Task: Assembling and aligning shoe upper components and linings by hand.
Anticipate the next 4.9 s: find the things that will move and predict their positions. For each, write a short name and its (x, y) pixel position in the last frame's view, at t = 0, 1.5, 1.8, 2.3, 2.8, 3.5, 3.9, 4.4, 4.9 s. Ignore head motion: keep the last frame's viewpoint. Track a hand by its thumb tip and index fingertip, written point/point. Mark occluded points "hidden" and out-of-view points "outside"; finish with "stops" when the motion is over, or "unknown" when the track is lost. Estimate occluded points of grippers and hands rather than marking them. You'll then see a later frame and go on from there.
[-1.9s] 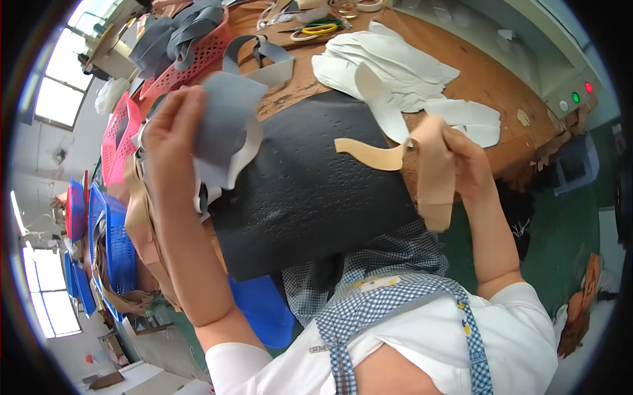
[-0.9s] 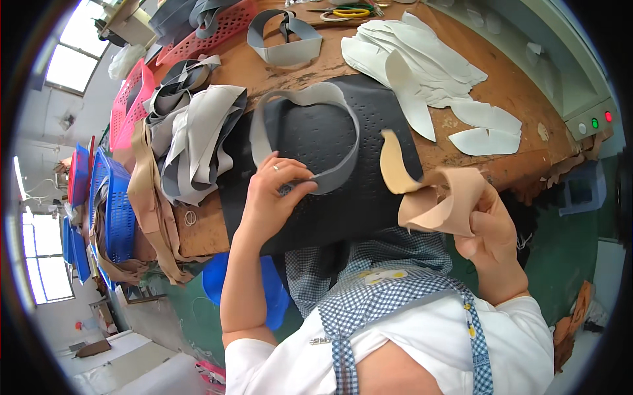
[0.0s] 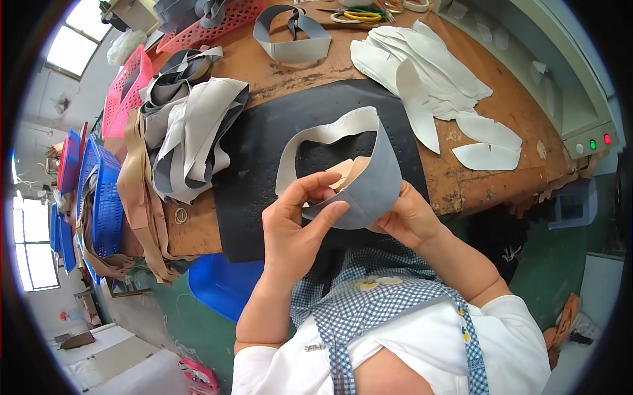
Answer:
blue-gray shoe upper loop: (356, 178) (363, 170) (361, 172) (360, 168) (361, 175) (356, 182) (357, 182) (331, 151) (302, 143)
tan shoe lining strip: (348, 173) (364, 173) (361, 169) (361, 168) (346, 185) (325, 195) (326, 194) (305, 188) (314, 114)
left hand: (343, 206)/(334, 180) (345, 209)/(340, 202) (352, 210)/(349, 202) (352, 206)/(347, 198) (347, 214)/(342, 200) (353, 218)/(351, 204) (351, 219)/(349, 203) (320, 213)/(312, 203) (331, 195)/(335, 178)
right hand: (377, 197)/(366, 187) (381, 189)/(369, 164) (373, 179)/(369, 162) (360, 193)/(357, 174) (377, 165)/(373, 147) (372, 160)/(364, 139) (368, 162)/(366, 141) (360, 89)/(353, 81) (346, 189)/(331, 154)

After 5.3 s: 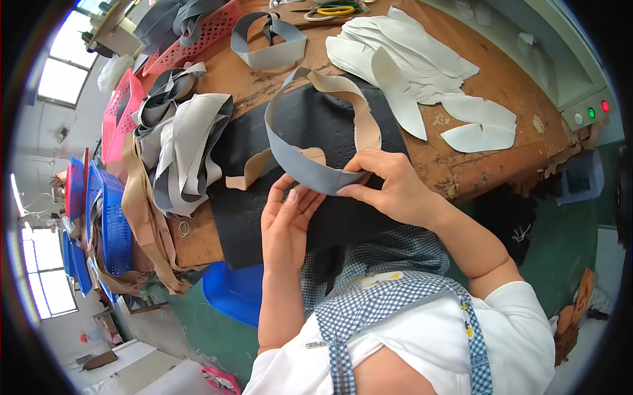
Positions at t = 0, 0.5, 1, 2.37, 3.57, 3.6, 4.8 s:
blue-gray shoe upper loop: (309, 158) (302, 180) (295, 196) (296, 186) (307, 170) (307, 170) (314, 178)
tan shoe lining strip: (358, 123) (344, 145) (339, 149) (334, 154) (342, 149) (341, 150) (331, 149)
left hand: (291, 192)/(296, 176) (308, 194)/(323, 159) (320, 215)/(328, 197) (321, 207)/(312, 191) (314, 192)/(312, 179) stops
right hand: (344, 194)/(346, 179) (352, 219)/(360, 205) (344, 229)/(354, 214) (347, 225)/(354, 217) (358, 207)/(366, 204) (357, 206)/(364, 203) (355, 198)/(354, 194)

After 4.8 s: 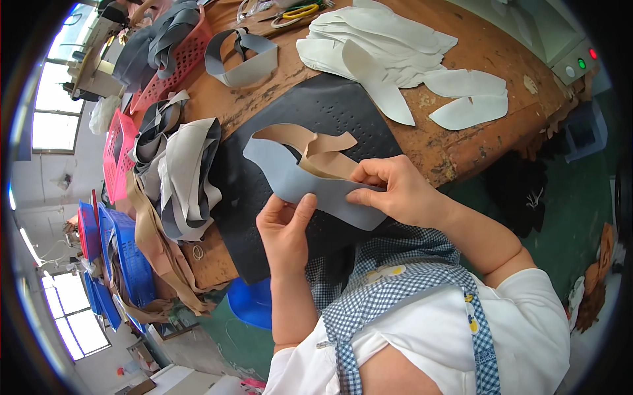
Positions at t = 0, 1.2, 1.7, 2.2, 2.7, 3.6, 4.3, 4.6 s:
blue-gray shoe upper loop: (307, 185) (307, 185) (307, 186) (313, 192) (314, 193) (308, 183) (308, 193) (245, 80)
tan shoe lining strip: (318, 153) (311, 153) (308, 153) (293, 151) (304, 153) (300, 145) (301, 140) (308, 145)
left hand: (312, 199)/(305, 184) (302, 194)/(301, 187) (296, 194)/(296, 186) (299, 199)/(294, 187) (305, 200)/(298, 188) (308, 194)/(304, 184) (278, 174)/(272, 171) (249, 125)/(241, 102)
right hand: (351, 198)/(349, 194) (336, 201)/(338, 195) (327, 197)/(328, 192) (315, 179)/(317, 182) (343, 169)/(335, 179) (321, 190)/(324, 185) (318, 195)/(323, 189) (318, 143)/(313, 133)

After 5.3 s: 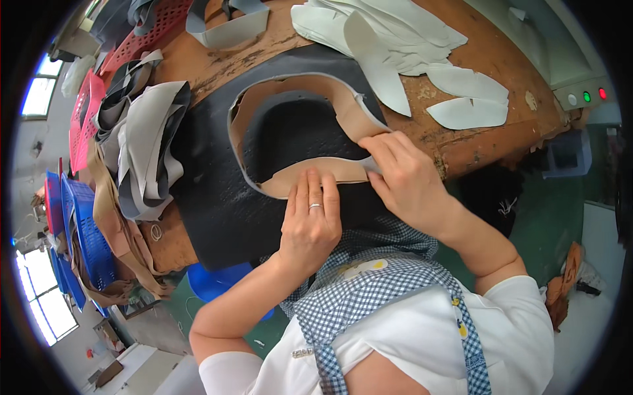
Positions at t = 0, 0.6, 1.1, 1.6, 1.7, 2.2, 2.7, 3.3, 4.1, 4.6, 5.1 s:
blue-gray shoe upper loop: (302, 133) (304, 138) (292, 157) (297, 169) (298, 172) (305, 161) (298, 157) (301, 162) (291, 140) (293, 165) (296, 162)
tan shoe lining strip: (302, 133) (304, 138) (275, 196) (269, 205) (266, 212) (283, 203) (281, 195) (279, 205) (290, 145) (279, 189) (282, 188)
left hand: (331, 199)/(325, 178) (338, 180)/(333, 172) (358, 220)/(321, 170) (366, 228)/(326, 176) (365, 228)/(333, 176) (365, 226)/(346, 174) (367, 225)/(344, 170) (366, 226)/(351, 173) (333, 196)/(340, 167) (301, 236)/(312, 202) (323, 235)/(332, 208)
right hand: (376, 173)/(366, 150) (360, 183)/(357, 170) (351, 176)/(359, 171) (360, 174)/(367, 174) (358, 174)/(366, 173) (386, 169)/(392, 169) (373, 173)/(383, 173) (378, 171)/(386, 171) (370, 161)/(361, 148) (367, 216)/(355, 198) (357, 211)/(345, 198)

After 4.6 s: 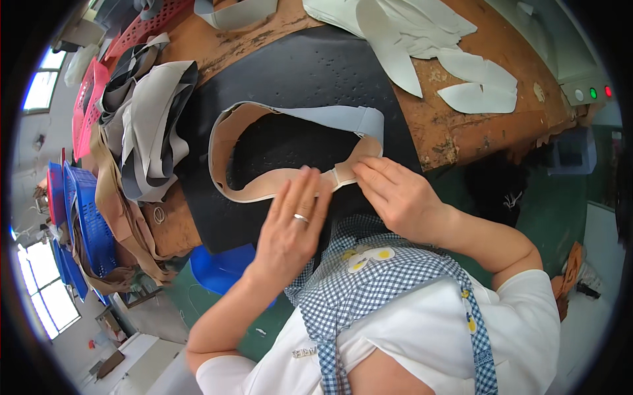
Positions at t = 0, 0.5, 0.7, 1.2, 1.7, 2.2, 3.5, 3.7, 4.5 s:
blue-gray shoe upper loop: (302, 143) (304, 140) (306, 143) (315, 133) (384, 110) (381, 110) (371, 108) (371, 109) (362, 120)
tan shoe lining strip: (287, 168) (290, 167) (291, 168) (297, 146) (423, 122) (413, 131) (413, 130) (412, 133) (403, 138)
left hand: (308, 217)/(320, 181) (331, 216)/(340, 188) (327, 213)/(338, 186) (326, 210)/(337, 185) (350, 194)/(358, 165) (354, 168)/(356, 156) (360, 161)/(353, 167) (350, 158)/(344, 166) (336, 173)/(329, 184)
right hand: (376, 196)/(364, 178) (365, 192)/(353, 177) (362, 190)/(354, 174) (390, 148)/(388, 132) (424, 135)/(427, 123) (373, 179)/(385, 155) (386, 168)/(380, 139) (380, 170)/(376, 141) (369, 187)/(370, 150)

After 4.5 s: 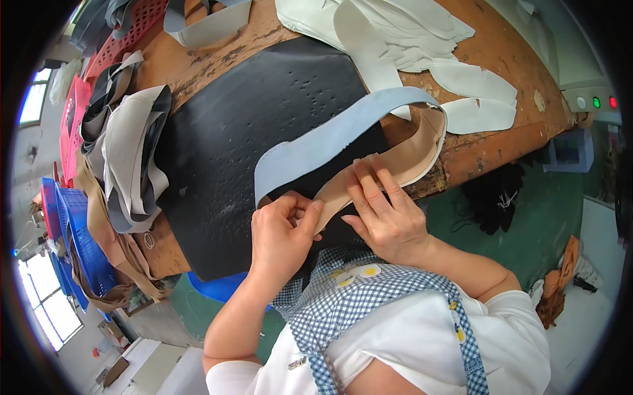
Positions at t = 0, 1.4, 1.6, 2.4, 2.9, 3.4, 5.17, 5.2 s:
blue-gray shoe upper loop: (346, 143) (339, 146) (340, 145) (338, 147) (347, 141) (342, 149) (285, 170) (286, 170)
tan shoe lining strip: (391, 163) (373, 172) (374, 171) (372, 172) (377, 172) (392, 146) (276, 202) (276, 202)
left hand: (318, 203)/(313, 212) (306, 213)/(302, 218) (302, 218)/(299, 222) (299, 216)/(292, 225) (276, 238)/(282, 221) (324, 237)/(317, 217) (330, 238)/(331, 224) (329, 237)/(329, 223)
right hand: (354, 215)/(354, 179) (322, 244)/(317, 199) (322, 244)/(316, 199) (325, 251)/(311, 209) (318, 253)/(304, 217) (354, 228)/(339, 211) (347, 215)/(341, 207) (348, 214)/(342, 207)

